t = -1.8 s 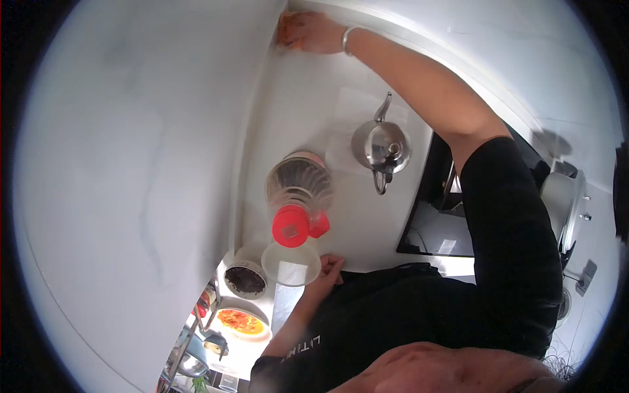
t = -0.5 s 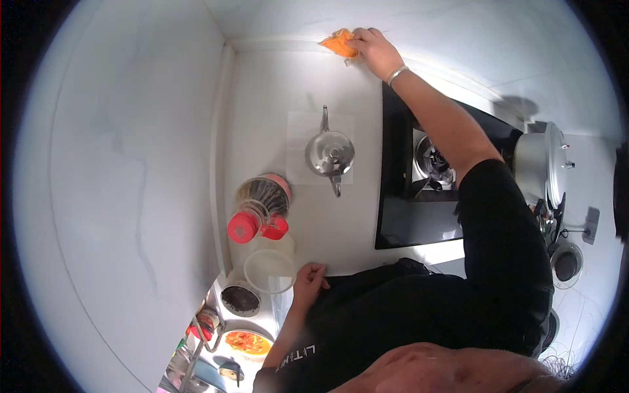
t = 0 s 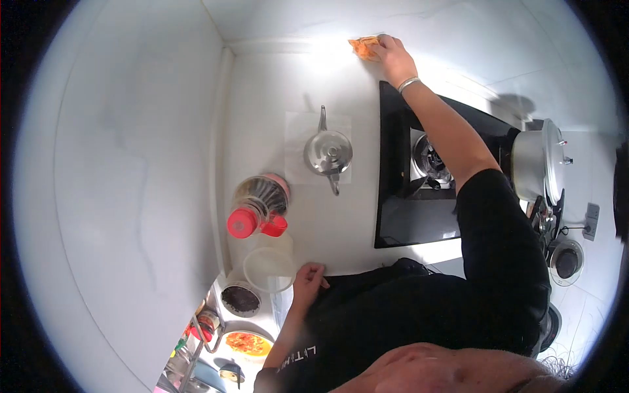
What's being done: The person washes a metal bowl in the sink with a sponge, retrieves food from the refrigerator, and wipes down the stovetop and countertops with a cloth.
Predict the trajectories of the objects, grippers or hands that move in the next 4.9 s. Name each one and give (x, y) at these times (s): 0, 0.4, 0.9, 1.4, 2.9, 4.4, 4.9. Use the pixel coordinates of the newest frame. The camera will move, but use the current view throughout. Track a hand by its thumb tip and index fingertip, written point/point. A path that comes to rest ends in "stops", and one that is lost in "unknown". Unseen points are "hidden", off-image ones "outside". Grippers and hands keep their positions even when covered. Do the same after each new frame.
orange cleaning cloth: (365, 47) (364, 65) (342, 85) (362, 124) (359, 134) (304, 231) (345, 211)
translucent plastic container: (269, 263) (269, 263) (269, 263) (269, 263) (269, 263) (269, 267) (265, 307)
left hand: (322, 269)/(323, 270) (323, 268)/(323, 269) (324, 268)/(324, 269) (323, 269)/(323, 270) (322, 271)/(322, 270) (296, 286)/(252, 264) (286, 318)/(239, 305)
right hand: (381, 52)/(370, 42) (369, 71)/(370, 61) (357, 89)/(339, 80) (375, 145)/(362, 116) (361, 153)/(363, 143) (313, 246)/(303, 232) (344, 210)/(346, 200)

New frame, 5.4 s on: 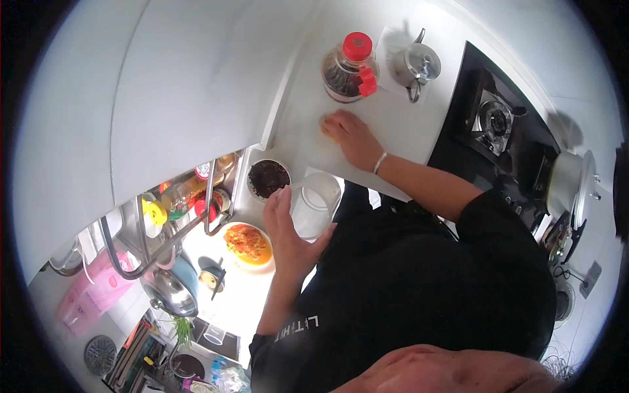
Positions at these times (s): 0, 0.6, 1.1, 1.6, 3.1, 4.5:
orange cleaning cloth: (328, 128) (323, 46) (317, 137) (330, 54) (359, 134) (497, 224)
translucent plastic container: (314, 203) (313, 205) (315, 205) (298, 202) (299, 128) (301, 121)
left hand: (329, 226)/(286, 188) (326, 228)/(284, 191) (325, 227)/(284, 189) (316, 223)/(272, 185) (332, 168)/(294, 126) (409, 265)/(415, 246)
right hand: (341, 139)/(329, 126) (330, 52)/(326, 38) (334, 149)/(320, 144) (333, 64)/(328, 51) (371, 153)/(360, 144) (498, 225)/(501, 226)

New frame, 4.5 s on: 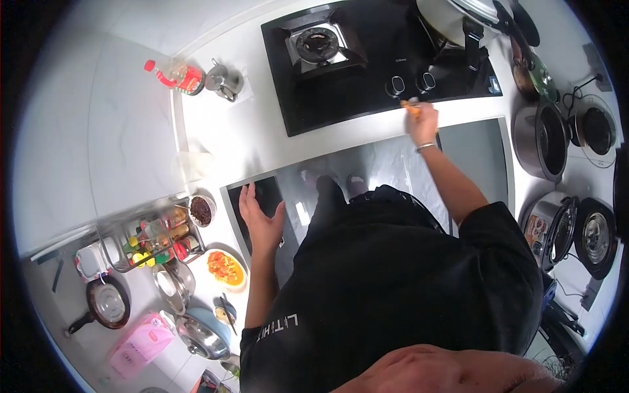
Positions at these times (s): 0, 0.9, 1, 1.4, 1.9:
orange cleaning cloth: (411, 108) (254, 177) (267, 175) (333, 157) (309, 195)
left hand: (281, 205)/(251, 183) (288, 283)/(261, 282) (287, 284)/(261, 282) (270, 291)/(249, 287) (270, 324)/(258, 322)
right hand: (413, 109)/(418, 107) (255, 178)/(252, 175) (267, 177)/(264, 173) (332, 162)/(329, 158) (304, 200)/(302, 194)

